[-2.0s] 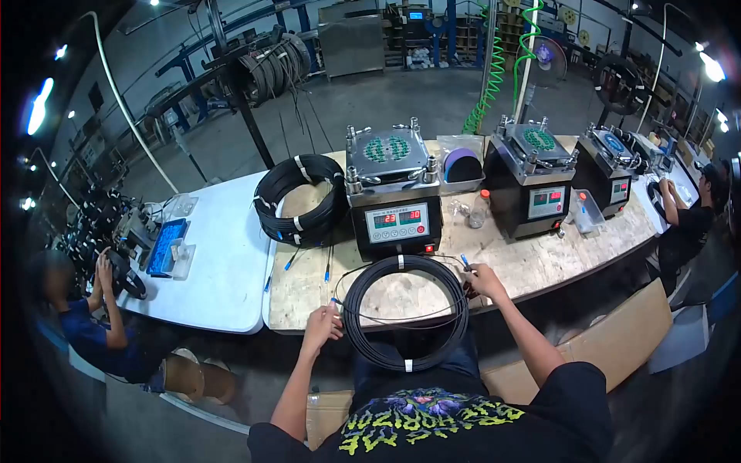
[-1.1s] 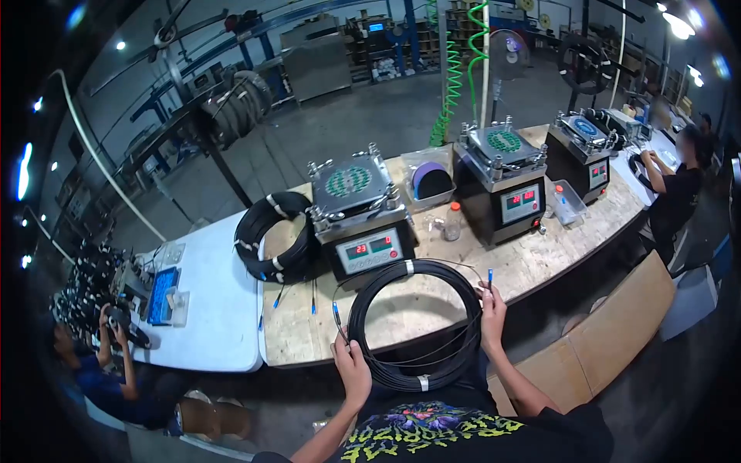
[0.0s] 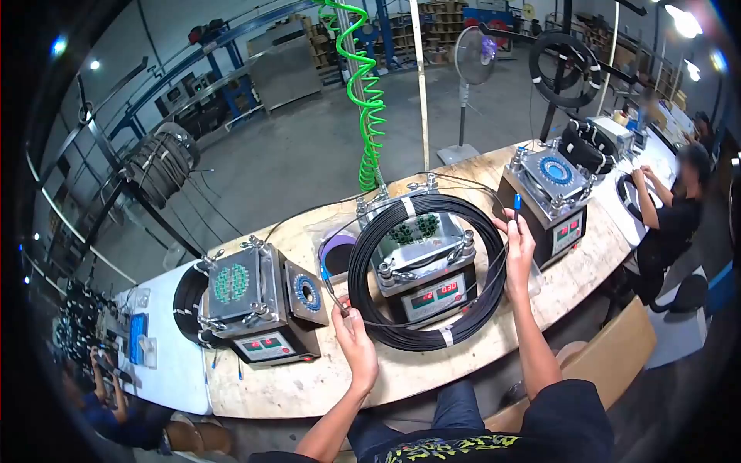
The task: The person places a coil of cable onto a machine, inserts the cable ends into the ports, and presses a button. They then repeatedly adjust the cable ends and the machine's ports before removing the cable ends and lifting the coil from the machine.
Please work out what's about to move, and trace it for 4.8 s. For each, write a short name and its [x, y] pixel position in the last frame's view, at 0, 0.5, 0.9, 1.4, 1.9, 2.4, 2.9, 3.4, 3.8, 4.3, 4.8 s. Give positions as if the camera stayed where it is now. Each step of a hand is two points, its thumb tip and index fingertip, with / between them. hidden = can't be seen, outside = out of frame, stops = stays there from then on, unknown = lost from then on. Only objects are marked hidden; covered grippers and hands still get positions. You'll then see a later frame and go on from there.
left hand: [352, 310]/[347, 297] [363, 308]/[352, 297] [342, 311]/[342, 300] [328, 310]/[332, 307] [276, 258]/[283, 254] [372, 180]/[371, 180] [382, 192]/[378, 194] [381, 192]/[375, 191] [386, 193]/[379, 192] [385, 196]/[380, 194] [388, 206]/[380, 208]
right hand: [512, 222]/[505, 213] [507, 233]/[500, 222] [507, 233]/[500, 223] [522, 233]/[516, 221] [517, 178]/[509, 162] [431, 165]/[427, 158] [433, 179]/[425, 171] [423, 192]/[416, 194] [416, 195]/[415, 193] [416, 204]/[407, 195] [421, 193]/[418, 179]

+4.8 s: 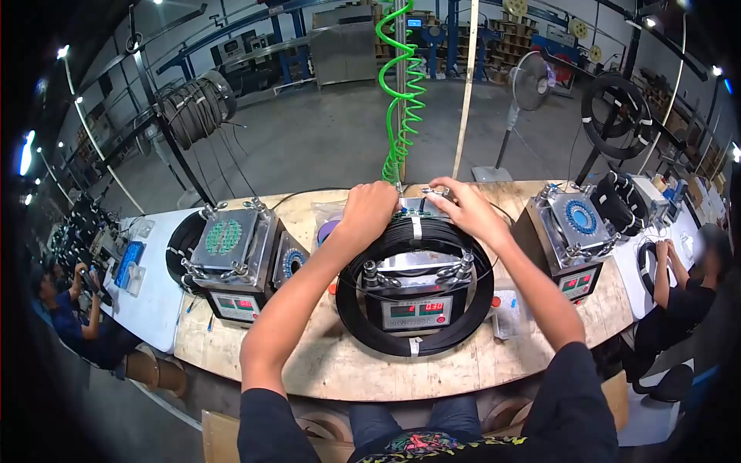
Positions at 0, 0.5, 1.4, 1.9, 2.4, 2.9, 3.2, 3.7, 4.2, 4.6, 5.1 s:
left hand: [395, 204]/[386, 204] [398, 201]/[390, 196] [403, 200]/[404, 196] [405, 201]/[407, 197] [401, 208]/[403, 201] [402, 208]/[402, 201] [402, 183]/[400, 201] [326, 257]/[352, 245] [348, 303]/[338, 284] [363, 334]/[357, 319] [326, 306]/[335, 309]
right hand: [430, 200]/[432, 185] [450, 213]/[447, 202] [441, 184]/[442, 182] [429, 193]/[438, 188] [429, 193]/[441, 192] [425, 196]/[435, 191] [429, 183]/[438, 184] [454, 173]/[450, 184] [445, 172]/[452, 183] [452, 182]/[446, 181] [466, 187]/[461, 178]

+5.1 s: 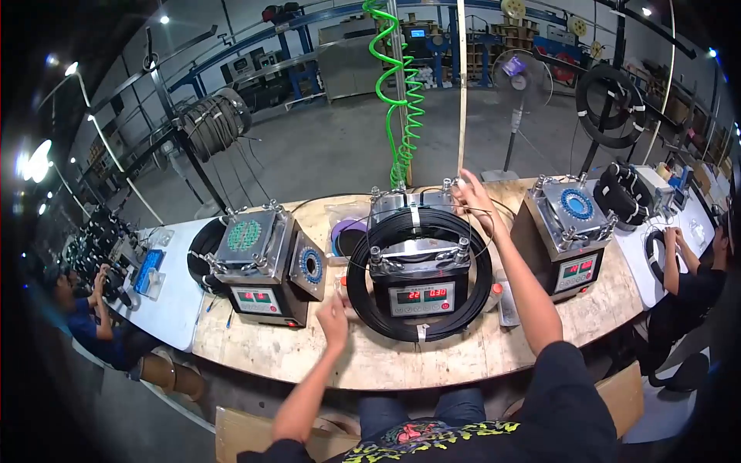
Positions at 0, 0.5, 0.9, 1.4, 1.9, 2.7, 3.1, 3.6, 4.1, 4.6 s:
left hand: [338, 294]/[347, 298] [396, 187]/[389, 186] [381, 181]/[377, 191] [361, 181]/[366, 181] [357, 181]/[358, 178] [361, 184]/[357, 181] [367, 189]/[354, 178] [393, 276]/[383, 249] [364, 268]/[362, 253] [367, 277]/[362, 269]
right hand: [461, 181]/[458, 174] [478, 243]/[478, 232] [483, 252]/[482, 238] [484, 275]/[493, 257] stops

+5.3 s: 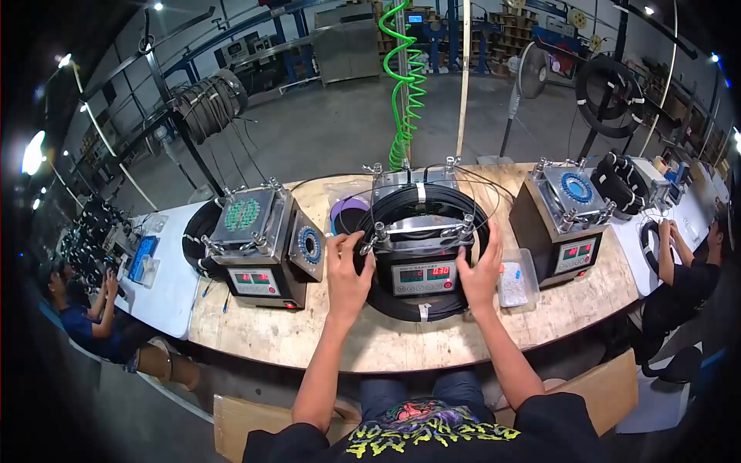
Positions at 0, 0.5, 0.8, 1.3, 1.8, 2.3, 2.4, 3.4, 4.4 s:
left hand: [364, 248]/[357, 232] [371, 250]/[370, 230] [367, 247]/[366, 229] [371, 247]/[335, 232] [370, 248]/[355, 230] [370, 248]/[354, 230] [370, 248]/[354, 230] [370, 263]/[355, 247] [371, 272]/[362, 262]
right hand: [464, 250]/[491, 222] [437, 236]/[485, 212] [469, 245]/[490, 225] [483, 244]/[493, 231] [496, 236]/[496, 230] [496, 228]/[500, 214] [488, 238]/[493, 219] [469, 276]/[495, 249] [445, 287]/[476, 260]

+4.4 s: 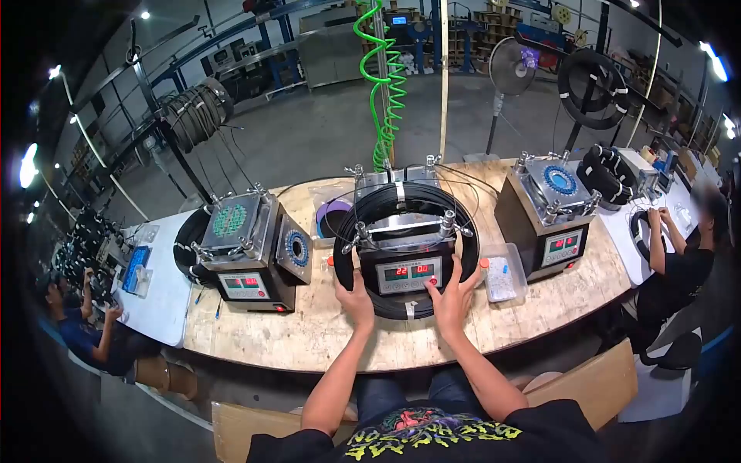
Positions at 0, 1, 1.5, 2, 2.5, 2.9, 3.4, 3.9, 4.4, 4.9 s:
left hand: [356, 272]/[347, 263] [352, 252]/[346, 246] [307, 205]/[309, 214] [352, 157]/[356, 165] [345, 176]/[350, 173] [347, 175]/[358, 179] [354, 182]/[367, 180] [342, 212]/[356, 225] [342, 211]/[356, 230] [332, 233]/[353, 255]
right hand: [430, 284]/[459, 255] [460, 238]/[468, 230] [488, 193]/[482, 190] [435, 153]/[429, 157] [453, 150]/[446, 148] [446, 165]/[433, 167] [451, 171]/[440, 170] [459, 194]/[446, 207] [464, 198]/[453, 218] [480, 215]/[460, 239]

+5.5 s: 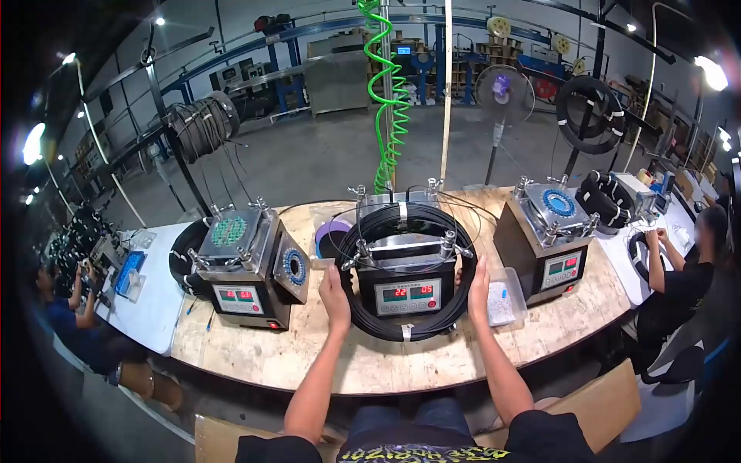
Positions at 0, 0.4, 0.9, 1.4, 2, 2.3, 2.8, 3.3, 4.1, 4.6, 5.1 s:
left hand: [331, 269]/[344, 273] [373, 313]/[339, 299] [348, 291]/[332, 282] [332, 252]/[347, 253] [358, 213]/[359, 214] [369, 209]/[365, 208] [351, 220]/[350, 221] [331, 248]/[338, 236] [325, 264]/[322, 242] [339, 268]/[323, 246] [340, 267]/[329, 244]
right hand: [484, 258]/[463, 267] [452, 303]/[472, 294] [478, 279]/[481, 271] [476, 240]/[462, 238] [457, 204]/[453, 205] [446, 204]/[443, 205] [449, 211]/[443, 209] [474, 227]/[459, 218] [479, 247]/[466, 236] [473, 255]/[474, 237] [474, 257]/[472, 233]

